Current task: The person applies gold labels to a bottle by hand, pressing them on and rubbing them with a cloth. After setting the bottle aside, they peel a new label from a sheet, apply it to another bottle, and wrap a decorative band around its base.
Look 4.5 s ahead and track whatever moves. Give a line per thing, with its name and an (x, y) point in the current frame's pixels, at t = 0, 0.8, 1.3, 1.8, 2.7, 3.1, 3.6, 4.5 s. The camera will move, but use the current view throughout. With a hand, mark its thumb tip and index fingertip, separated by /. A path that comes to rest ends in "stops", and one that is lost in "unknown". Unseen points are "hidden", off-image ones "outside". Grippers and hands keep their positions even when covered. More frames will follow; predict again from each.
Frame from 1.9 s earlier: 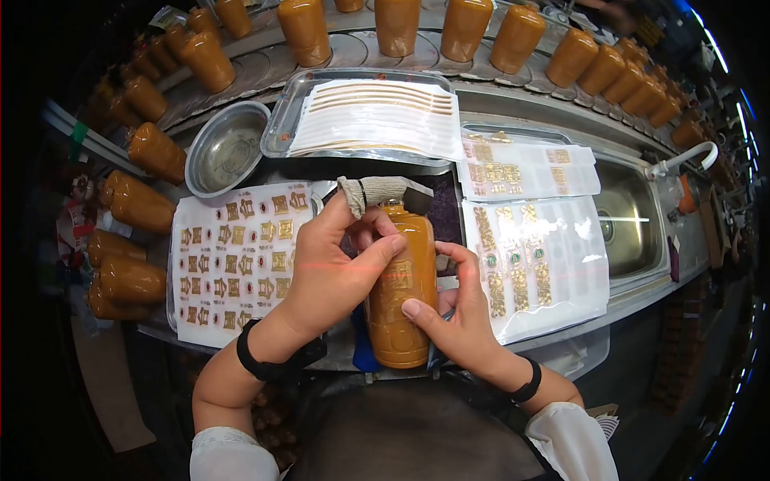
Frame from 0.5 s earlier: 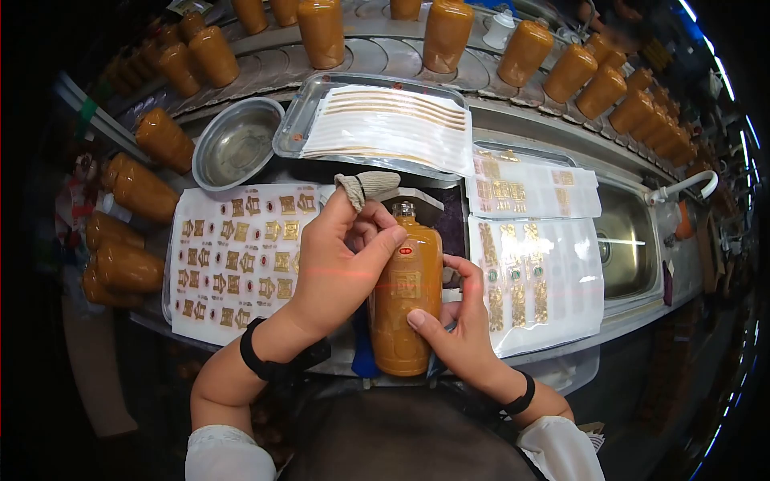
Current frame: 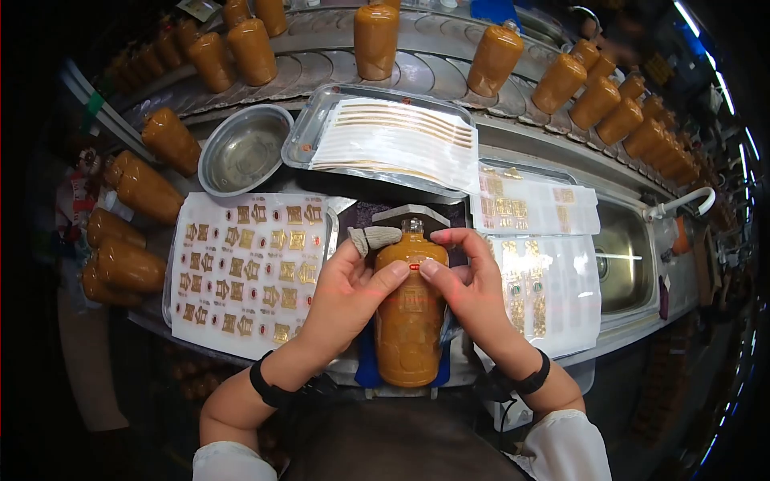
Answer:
right hand: (422, 265)/(434, 237) (431, 258)/(434, 240) (417, 266)/(431, 241) (417, 267)/(431, 242) (427, 262)/(433, 242) (419, 256)/(430, 242) (421, 259)/(435, 241) (411, 318)/(445, 265)

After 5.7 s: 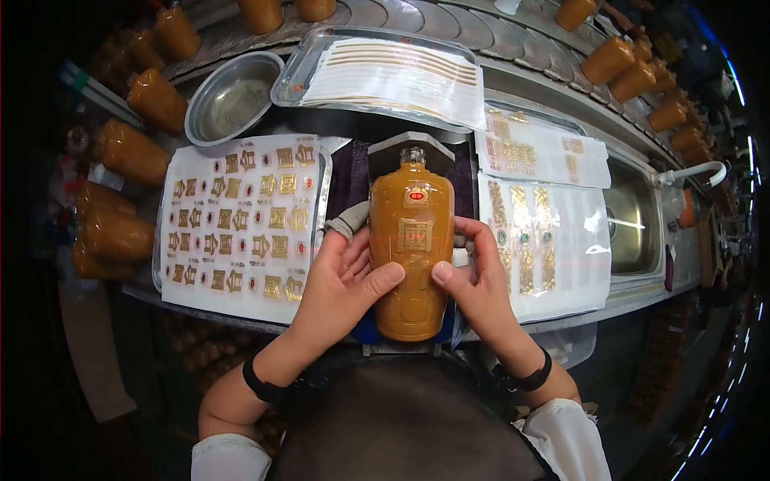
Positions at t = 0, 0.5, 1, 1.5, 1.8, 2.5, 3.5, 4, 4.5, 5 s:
dark blue squeegee: hidden hidden hidden hidden (489, 228) (441, 169) (411, 323) (487, 258) (486, 269) (469, 291)
right hand: (429, 267)/(451, 220) (423, 277)/(451, 221) (427, 267)/(449, 219) (433, 261)/(447, 220) (498, 208)/(491, 192) (431, 181)/(435, 151) (410, 348)/(407, 341) (479, 248)/(493, 238) (481, 262)/(493, 252) (456, 283)/(477, 265)

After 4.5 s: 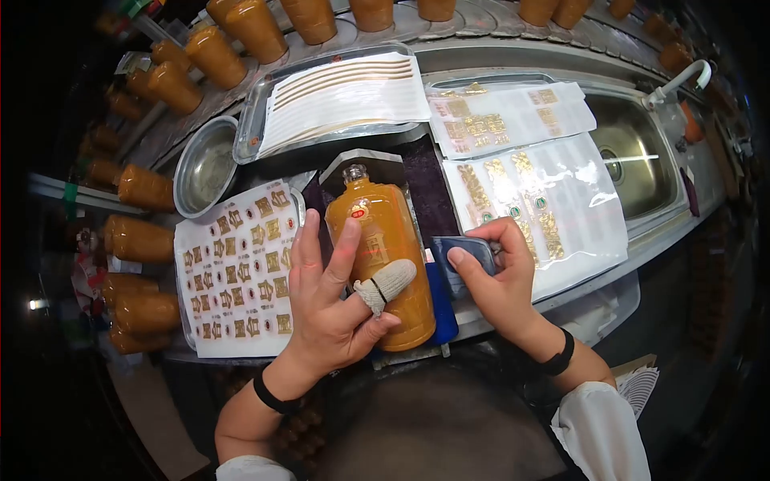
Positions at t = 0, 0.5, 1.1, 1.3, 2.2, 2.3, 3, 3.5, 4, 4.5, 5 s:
dark blue squeegee: (463, 260) (434, 290) (426, 287) (425, 288) (428, 291) (437, 294) (372, 286) (408, 347) (409, 350) (409, 352) (421, 353)
left hand: (398, 314)/(399, 272) (372, 312)/(371, 273) (354, 278)/(361, 245) (350, 283)/(356, 247) (367, 273)/(369, 244) (366, 284)/(373, 252) (344, 294)/(345, 251) (374, 308)/(376, 276) (354, 305)/(359, 263) (334, 301)/(336, 259) (351, 253)/(352, 229)
right hand: (455, 253)/(467, 240) (418, 286)/(434, 263) (413, 284)/(431, 264) (412, 283)/(431, 264) (414, 290)/(433, 268) (423, 291)/(442, 269) (399, 311)/(373, 301) (425, 359)/(408, 360) (420, 359)/(410, 361) (419, 360)/(408, 365) (426, 354)/(415, 350)

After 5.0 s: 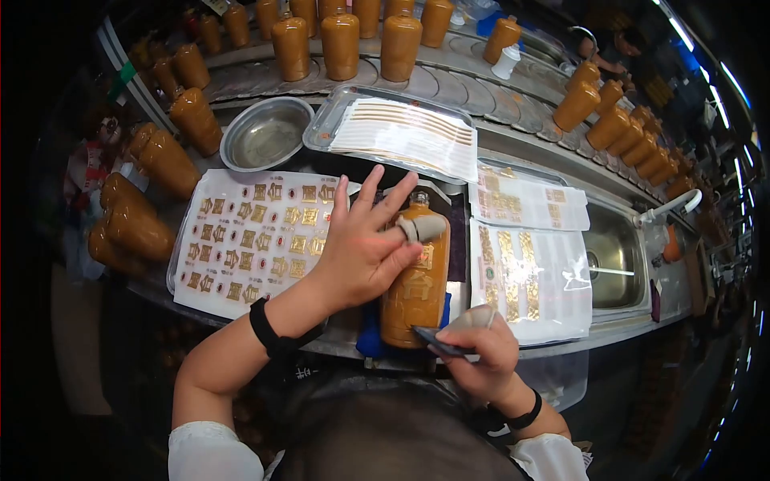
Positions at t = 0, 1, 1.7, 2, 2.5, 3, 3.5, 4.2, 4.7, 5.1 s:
dark blue squeegee: (443, 343) (479, 282) (545, 322) (578, 319) (580, 323) hidden hidden hidden hidden hidden
gold decorative band with green emblem: (529, 274) (529, 274) (532, 273) (548, 280) (567, 282) (516, 384) (406, 340) (412, 316) stops
left hand: (417, 250)/(416, 235) (405, 291)/(388, 241) (399, 289)/(388, 250) (399, 293)/(384, 245) (381, 284)/(370, 243) (456, 387)/(476, 317) (359, 332)/(355, 282) (372, 309)/(366, 266) (376, 305)/(371, 265) (376, 301)/(371, 264)
right hand: (441, 348)/(444, 335) (474, 271)/(485, 270) (538, 300)/(549, 301) (577, 298)/(598, 292) (588, 290)/(592, 291) (567, 384)/(576, 381) (465, 338)/(468, 340) (464, 316)/(463, 320) (455, 311)/(454, 315) (452, 311)/(450, 313)

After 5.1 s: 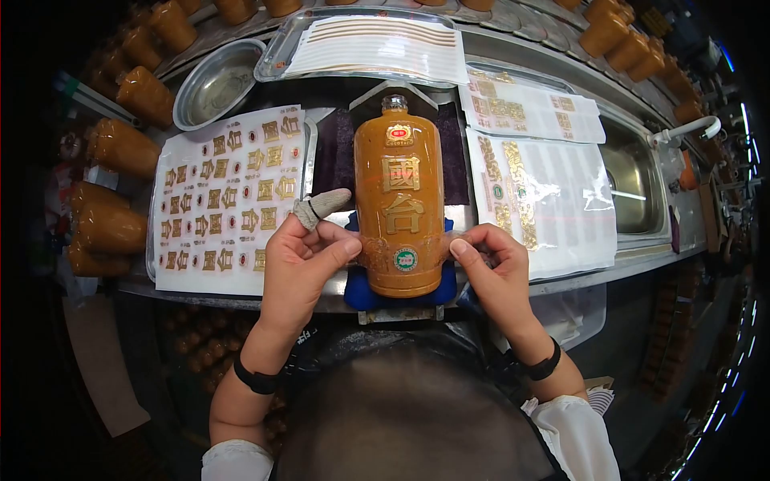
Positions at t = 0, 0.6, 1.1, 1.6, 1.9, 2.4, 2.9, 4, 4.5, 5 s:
left hand: (355, 245)/(343, 198) (355, 244)/(343, 197) (385, 258)/(345, 182) (398, 261)/(355, 182) unknown
right hand: (456, 245)/(453, 247) (455, 242)/(451, 246) (456, 242)/(468, 211) (432, 245)/(447, 209) (433, 244)/(446, 209) (430, 240)/(446, 209) (426, 274)/(448, 214) (427, 272)/(449, 232) (427, 273)/(449, 232) (427, 255)/(448, 227)

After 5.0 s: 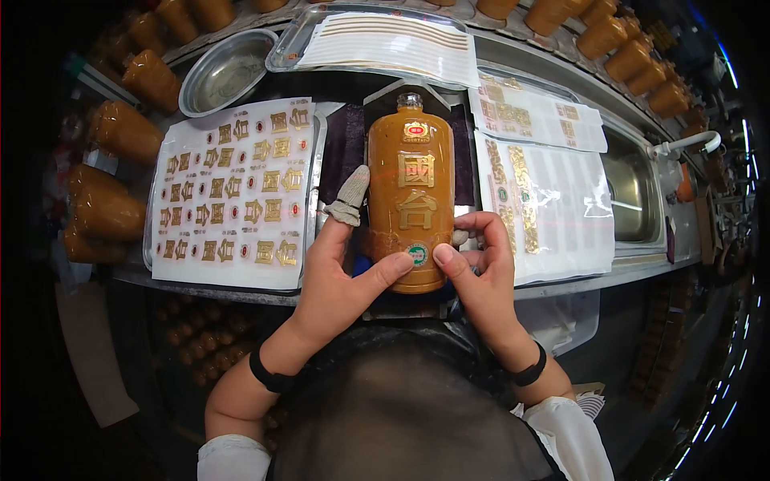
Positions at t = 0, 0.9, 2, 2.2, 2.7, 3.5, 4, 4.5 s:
dark blue squeegee: hidden hidden (479, 266) (439, 272) (474, 270) (464, 275) (393, 286) (458, 252)
left hand: (409, 259)/(368, 176) (412, 254)/(370, 170) (391, 273)/(354, 191) stops
right hand: (437, 250)/(457, 224) (443, 240)/(457, 220) (481, 256)/(492, 227) (427, 274)/(438, 253) (466, 266)/(485, 247) (448, 269)/(459, 251) (400, 321)/(373, 312) (450, 245)/(466, 230)

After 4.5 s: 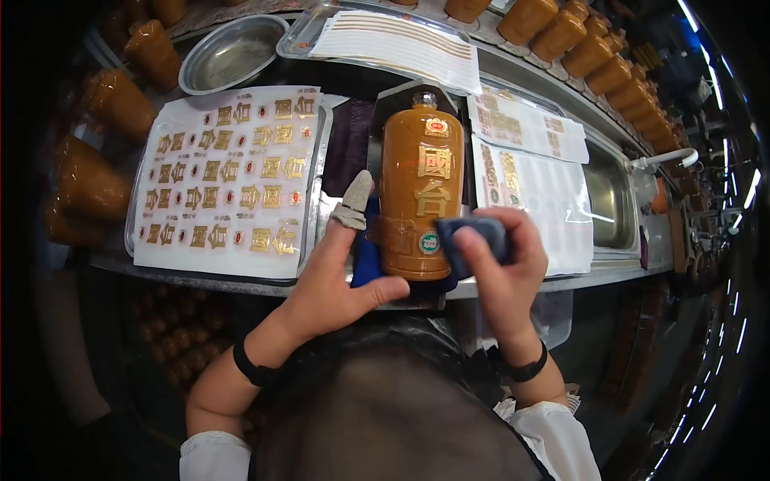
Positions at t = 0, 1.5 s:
dark blue squeegee: (470, 239) (454, 295)
left hand: (399, 282)/(366, 183) (410, 238)/(382, 173)
right hand: (463, 233)/(478, 220) (443, 241)/(463, 236)

